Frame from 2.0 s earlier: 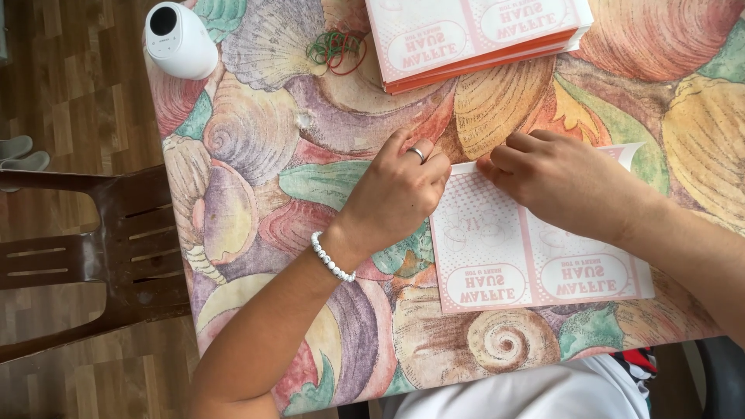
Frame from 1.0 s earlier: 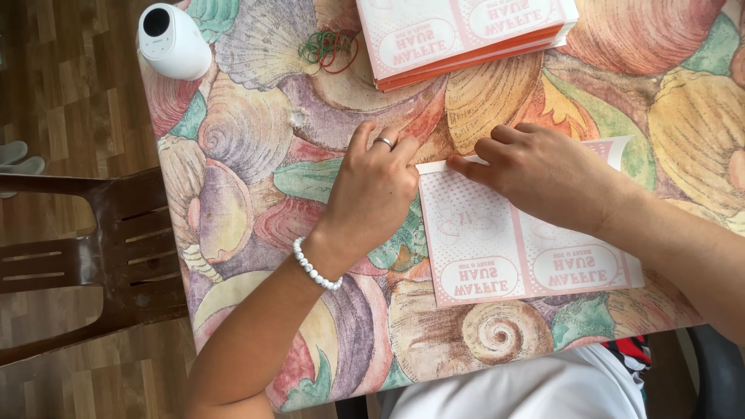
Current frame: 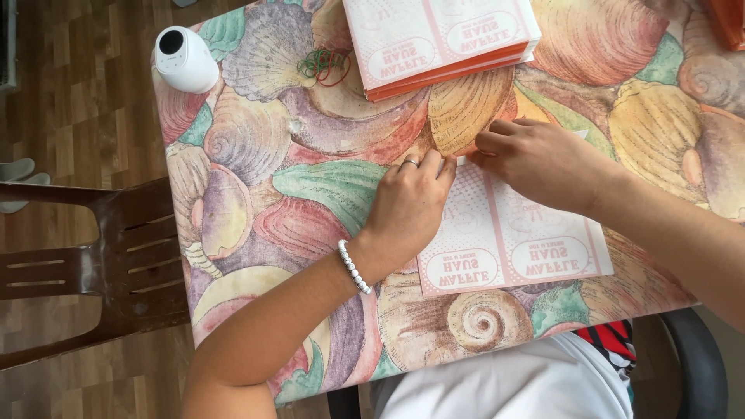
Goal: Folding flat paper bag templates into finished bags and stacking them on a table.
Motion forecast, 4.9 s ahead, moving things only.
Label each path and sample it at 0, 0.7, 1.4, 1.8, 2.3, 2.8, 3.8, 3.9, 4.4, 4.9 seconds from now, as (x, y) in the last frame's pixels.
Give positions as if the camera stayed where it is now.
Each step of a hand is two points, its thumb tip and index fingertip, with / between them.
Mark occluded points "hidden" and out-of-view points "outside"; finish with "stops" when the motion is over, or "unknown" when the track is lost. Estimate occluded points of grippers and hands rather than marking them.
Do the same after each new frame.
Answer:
Waffle Haus paper bag template: (503, 219) (500, 220) (500, 220) (502, 220) (503, 221) (502, 220) (497, 220) (499, 223) (505, 216) (592, 151)
left hand: (432, 184)/(450, 159) (444, 182)/(460, 163) (463, 177)/(482, 153) (479, 175)/(513, 143) (483, 181)/(521, 146) (482, 183)/(511, 153) (416, 187)/(430, 164) (416, 186)/(429, 178) (513, 190)/(502, 137) (509, 157)/(463, 171)
right hand: (489, 160)/(491, 164) (527, 165)/(510, 161) (559, 157)/(533, 152) (557, 155)/(524, 148) (570, 155)/(534, 144) (606, 145)/(591, 143) (526, 170)/(519, 172) (567, 158)/(546, 152) (610, 127)/(589, 115) outside/(685, 51)

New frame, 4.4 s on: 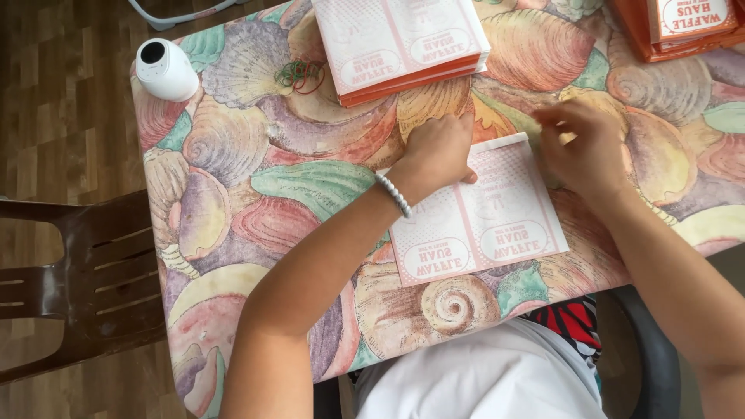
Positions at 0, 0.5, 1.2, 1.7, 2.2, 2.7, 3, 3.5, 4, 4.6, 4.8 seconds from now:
Waffle Haus paper bag template: (469, 209) (532, 138) (439, 145) (448, 213) (437, 207) (440, 206) (439, 206) (440, 208) stops
left hand: (475, 185)/(462, 137) (458, 138)/(422, 154) (417, 157)/(404, 166) (352, 163)/(349, 164) (372, 188)/(363, 159) (371, 186)/(361, 152) (371, 187)/(362, 143) (370, 187)/(364, 155) (369, 182)/(352, 135) (374, 183)/(386, 148) (379, 185)/(387, 147)
right hand: (551, 125)/(533, 115) (647, 34)/(602, 58) (385, 101)/(391, 104) (377, 126)/(379, 129) (374, 143)/(371, 139) (376, 147)/(372, 141) (380, 153)/(382, 155) (397, 156)/(401, 162) (391, 154)/(389, 158) (479, 137)/(450, 141) (479, 140)/(453, 143)

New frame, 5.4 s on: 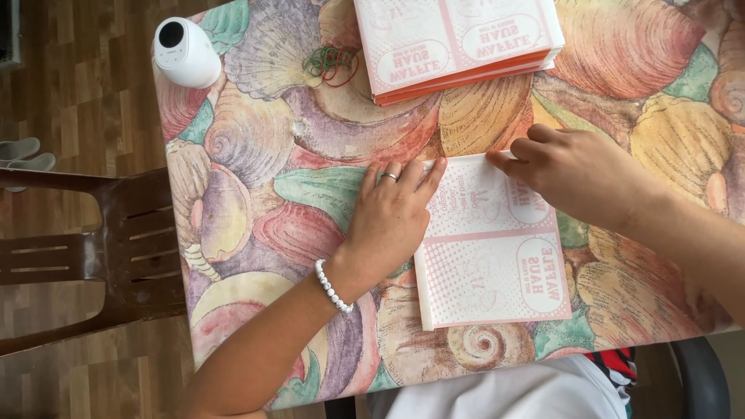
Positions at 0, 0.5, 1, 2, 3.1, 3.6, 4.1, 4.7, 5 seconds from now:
Waffle Haus paper bag template: (489, 237) (490, 237) (490, 236) (488, 237) (490, 243) (520, 168) (532, 143) (523, 167) (497, 179)
left hand: (416, 199)/(443, 159) (419, 187)/(447, 158) (434, 188)/(450, 171) (440, 183)/(470, 159) (457, 175)/(455, 167) (455, 142)/(411, 91) (445, 141)/(447, 133) (439, 136)/(428, 129) (449, 131)/(449, 120)
right hand: (538, 167)/(495, 157) (535, 161)/(480, 155) (531, 167)/(489, 154) (533, 162)/(502, 154) (568, 151)/(544, 118) (561, 152)/(566, 129) (598, 151)/(588, 109) (593, 140)/(577, 139) (562, 186)/(557, 71)

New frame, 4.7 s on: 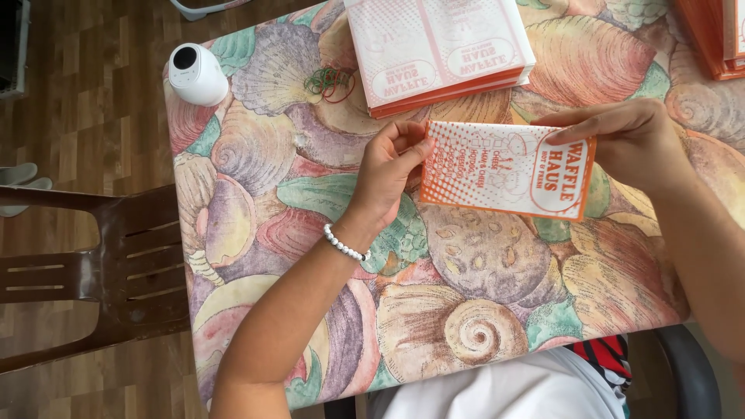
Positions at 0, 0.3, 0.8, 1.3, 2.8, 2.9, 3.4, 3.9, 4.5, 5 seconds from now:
Waffle Haus paper bag template: (508, 168) (484, 174) (521, 161) (523, 169) (487, 202) (490, 196) (497, 206) (491, 190) (507, 169) (511, 173)
left hand: (432, 142)/(421, 136) (441, 133)/(440, 123) (472, 167)/(460, 134) (467, 166)/(467, 147) (444, 167)/(445, 165) (444, 168)/(445, 164) (456, 180)/(453, 173) (438, 144)/(439, 144) (436, 166)/(427, 173) (461, 203)/(464, 161)
right hand: (567, 143)/(553, 142) (541, 178)/(529, 80) (514, 152)/(517, 108) (513, 166)/(526, 139) (562, 179)/(571, 128) (560, 167)/(569, 136) (576, 184)/(590, 162) (504, 123)/(514, 91) (464, 199)/(470, 197) (504, 218)/(476, 213)

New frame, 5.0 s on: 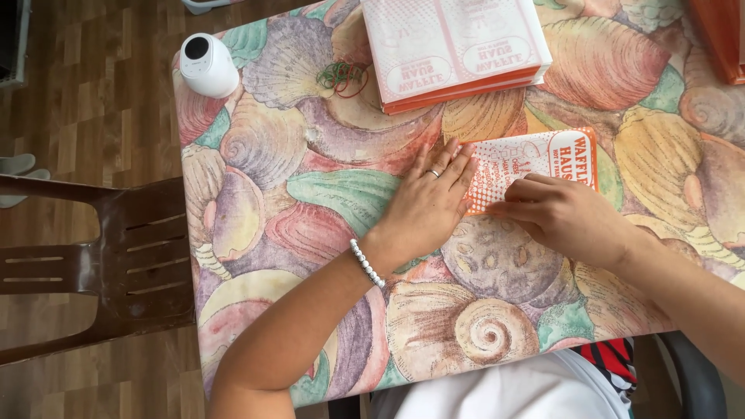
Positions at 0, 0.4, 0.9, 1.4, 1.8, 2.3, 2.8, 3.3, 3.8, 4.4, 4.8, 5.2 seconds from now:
left hand: (472, 201)/(476, 159) (472, 201)/(478, 156) (477, 204)/(479, 155) (476, 205)/(480, 156) (475, 207)/(480, 156) (470, 206)/(477, 157) (476, 206)/(479, 155) (475, 207)/(484, 158) (470, 206)/(481, 159) (474, 208)/(481, 155) (476, 208)/(480, 154) (479, 201)/(485, 135)
right hand: (516, 217)/(487, 211) (517, 218)/(497, 211) (561, 217)/(546, 200) (560, 213)/(552, 200) (557, 210)/(553, 205) (488, 153)/(501, 158) (577, 139)/(573, 135) (548, 226)/(540, 219) (519, 159)/(498, 144) (560, 227)/(544, 192) (545, 185)/(522, 179) (504, 131)/(503, 127)

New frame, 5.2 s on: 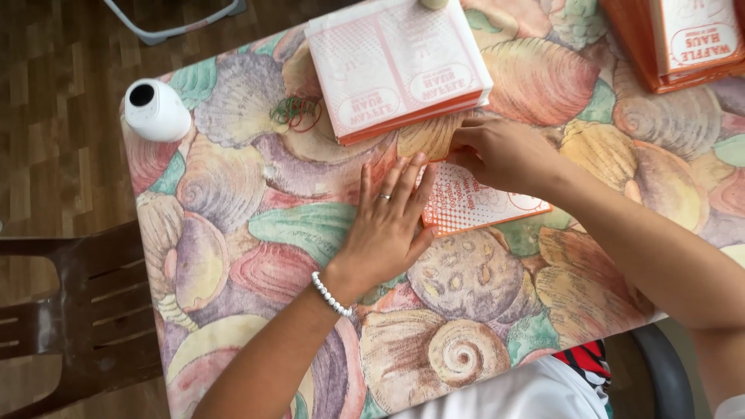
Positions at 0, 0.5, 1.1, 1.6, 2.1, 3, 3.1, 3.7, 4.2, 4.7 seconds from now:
Waffle Haus paper bag template: (483, 192) (568, 110) outside hidden hidden hidden hidden hidden hidden hidden
bunch of flat paper bag templates: (397, 65) (397, 65) (397, 65) (404, 46) (409, 47) (405, 48) (406, 48) (406, 47) (407, 47) (402, 57)
left hand: (436, 226)/(433, 165) (407, 175)/(368, 123) (357, 120)/(357, 103) (353, 107)/(336, 88) (351, 102)/(336, 102) (342, 117)/(342, 116) (345, 112)/(344, 114) (347, 105)/(346, 106) (348, 107)/(330, 89) (355, 122)/(358, 104)

